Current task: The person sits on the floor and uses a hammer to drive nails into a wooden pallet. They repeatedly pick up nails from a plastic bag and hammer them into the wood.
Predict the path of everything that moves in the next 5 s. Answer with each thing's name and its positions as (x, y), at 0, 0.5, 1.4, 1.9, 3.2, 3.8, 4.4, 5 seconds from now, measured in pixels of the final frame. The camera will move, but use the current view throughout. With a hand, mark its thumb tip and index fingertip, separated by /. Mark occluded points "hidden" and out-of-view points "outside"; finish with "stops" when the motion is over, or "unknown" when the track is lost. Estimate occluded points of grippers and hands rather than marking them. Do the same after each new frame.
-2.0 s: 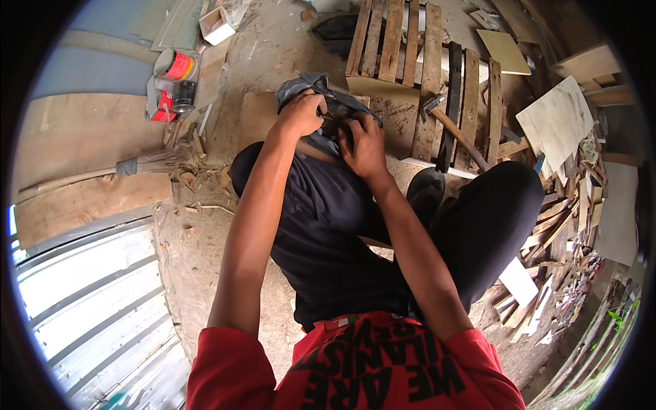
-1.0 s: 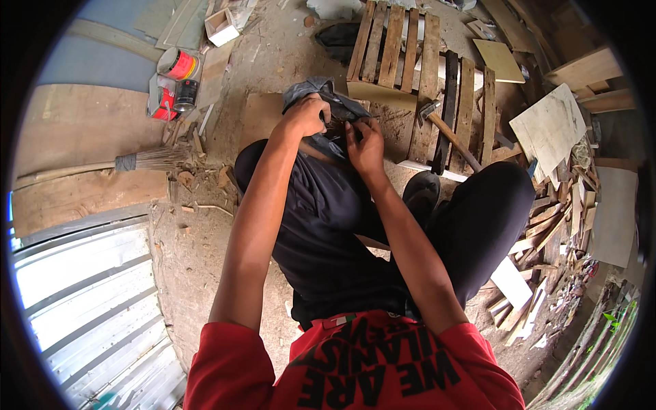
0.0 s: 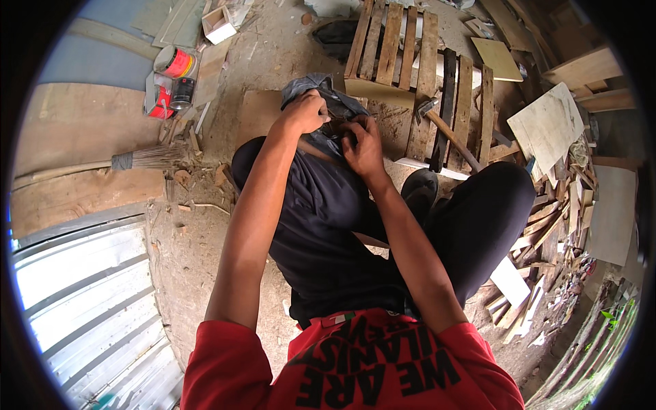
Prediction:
small metal nail: hidden hidden (344, 111) (342, 105) (354, 104) (350, 96) (350, 105) (373, 103)
left hand: (326, 119)/(322, 114) (326, 116)/(322, 111) (324, 115)/(321, 109) (325, 116)/(323, 112) (347, 106)/(350, 102) (344, 92)/(346, 94) (346, 100)/(347, 100) (367, 104)/(371, 92)
right hand: (347, 137)/(346, 125) (341, 126)/(350, 122) (345, 115)/(342, 114) (356, 102)/(346, 96) (360, 102)/(357, 103) (359, 101)/(354, 110) (351, 107)/(341, 116) (383, 111)/(381, 112)

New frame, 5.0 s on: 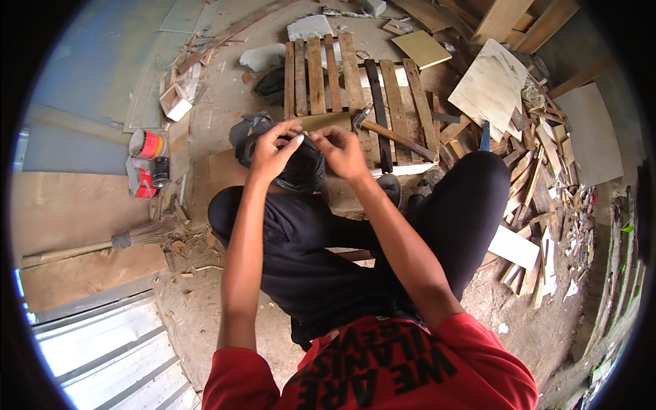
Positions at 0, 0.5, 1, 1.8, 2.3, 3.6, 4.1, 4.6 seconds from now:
wooden-handled claw hammer: (393, 136) (393, 136) (393, 136) (378, 146) (436, 130) (427, 74) stops
small metal nail: (305, 134) (350, 120) hidden hidden hidden (408, 63) stops
left hand: (300, 137)/(301, 126) (344, 116)/(346, 114) (375, 9)/(371, 8) (385, 66)/(387, 64) (399, 52)/(399, 51) (407, 64)/(403, 63) stops
right hand: (315, 138)/(314, 139) (353, 125)/(355, 120) (429, 76)/(430, 68) (397, 153)/(398, 139) (434, 136)/(438, 137) (434, 80)/(439, 82) stops

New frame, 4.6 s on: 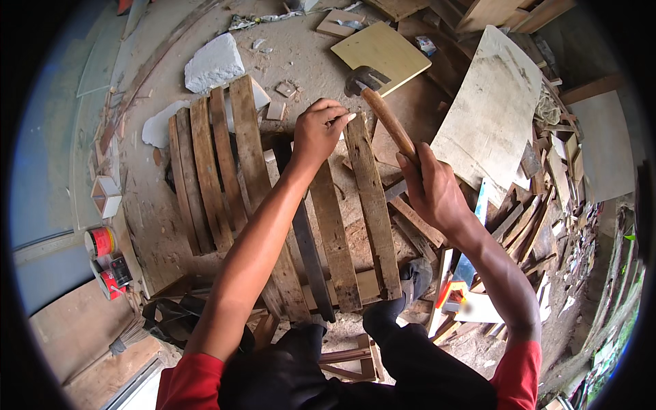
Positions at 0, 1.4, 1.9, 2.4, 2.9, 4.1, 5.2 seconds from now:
wooden-handled claw hammer: (393, 126) (397, 119) (388, 135) (401, 123) (391, 133) (394, 130) (395, 97)
left hand: (351, 115)/(345, 111) (352, 116)/(348, 112) (355, 116)/(349, 111) (353, 117)/(348, 112) (343, 123)/(334, 111) (347, 122)/(337, 120) (352, 130)/(337, 117)
right hand: (404, 164)/(414, 160) (405, 166)/(415, 160) (400, 173)/(410, 166) (401, 166)/(413, 165) (403, 167)/(415, 170) (401, 168)/(412, 168) (411, 122)/(408, 104)

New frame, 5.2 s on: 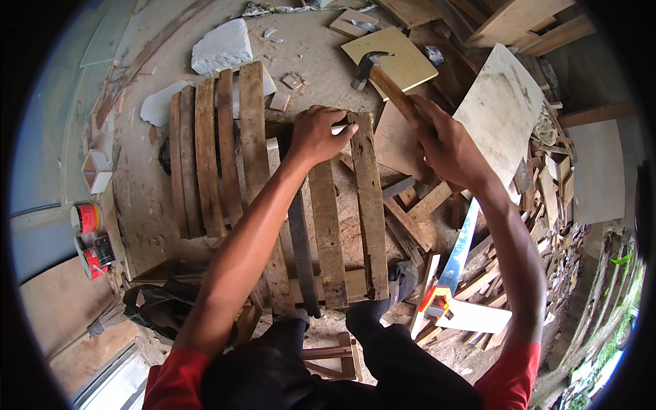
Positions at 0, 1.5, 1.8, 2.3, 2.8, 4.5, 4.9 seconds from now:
wooden-handled claw hammer: (400, 100) (403, 89) (402, 103) (391, 138) (397, 130) (386, 146) (402, 126)
left hand: (354, 128)/(340, 114) (357, 127)/(345, 121) (355, 126)/(343, 119) (356, 129)/(342, 118) (356, 129)/(340, 115) (311, 159)/(286, 133) (304, 157)/(285, 129)
right hand: (415, 125)/(412, 108) (419, 115)/(415, 89) (417, 134)/(415, 106) (410, 160)/(414, 124) (410, 171)/(417, 135) (393, 179)/(400, 151) (403, 165)/(414, 139)

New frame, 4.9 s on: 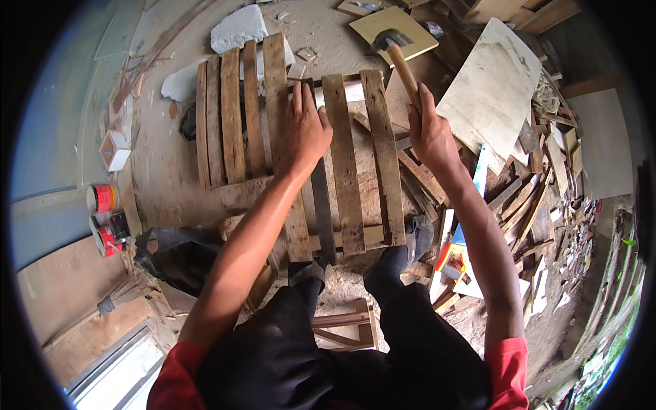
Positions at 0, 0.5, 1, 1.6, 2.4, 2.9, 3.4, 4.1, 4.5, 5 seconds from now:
dark gray plastic bag of nails: (182, 260) (182, 260) (182, 260) (182, 260) (197, 275) (203, 268) (204, 275) (192, 276) (192, 278) (201, 282)
wooden-handled claw hammer: (407, 78) (417, 73) (411, 87) (436, 181) (408, 249) stops
left hand: (320, 108)/(303, 85) (321, 107)/(304, 83) (325, 108)/(306, 86) (173, 225)/(181, 202) (181, 258)/(171, 256) (216, 273)/(199, 256) (214, 271)/(207, 266) (203, 266)/(197, 260) (202, 268)/(198, 262) (200, 271)/(199, 265)
right hand: (410, 107)/(418, 86) (412, 107)/(424, 86) (412, 117)/(422, 107) (438, 179)/(444, 177) (192, 262)/(188, 225) (221, 279)/(210, 266) (229, 282)/(219, 275) (213, 289)/(204, 283) (212, 288)/(208, 281) (220, 272)/(216, 263)

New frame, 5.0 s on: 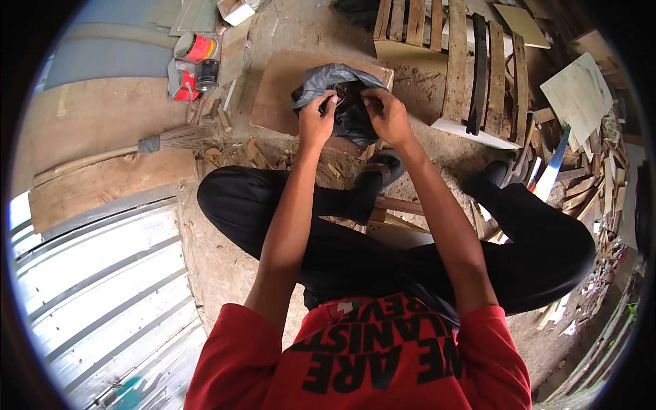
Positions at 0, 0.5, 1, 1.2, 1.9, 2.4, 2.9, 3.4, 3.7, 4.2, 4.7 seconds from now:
dark gray plastic bag of nails: (343, 100) (340, 98) (342, 101) (340, 101) (343, 100) (343, 101) (332, 89) stops
wooden-handled claw hammer: (524, 156) (524, 156) (524, 156) (524, 156) (524, 156) (524, 156) (524, 156) (524, 156) (540, 144) (517, 136) (519, 131)
small metal nail: hidden hidden hidden hidden hidden (365, 99) (384, 87) (441, 86) (448, 102) (428, 127) (438, 118)
left hand: (335, 100)/(335, 96) (344, 111)/(345, 102) (347, 114)/(344, 106) (347, 116)/(344, 109) (344, 113)/(344, 105) (342, 108)/(339, 100) (326, 86)/(320, 77) (445, 80)/(444, 74) (438, 100)/(436, 93) (427, 128)/(424, 122) (438, 121)/(438, 115)
right hand: (366, 102)/(365, 93) (367, 115)/(354, 106) (371, 120)/(359, 114) (371, 117)/(364, 106) (359, 110)/(361, 105) (376, 97)/(372, 99) (399, 87)/(391, 86) (456, 90)/(445, 88) (509, 138)/(511, 142) (502, 146)/(508, 156) (505, 133)/(497, 143)

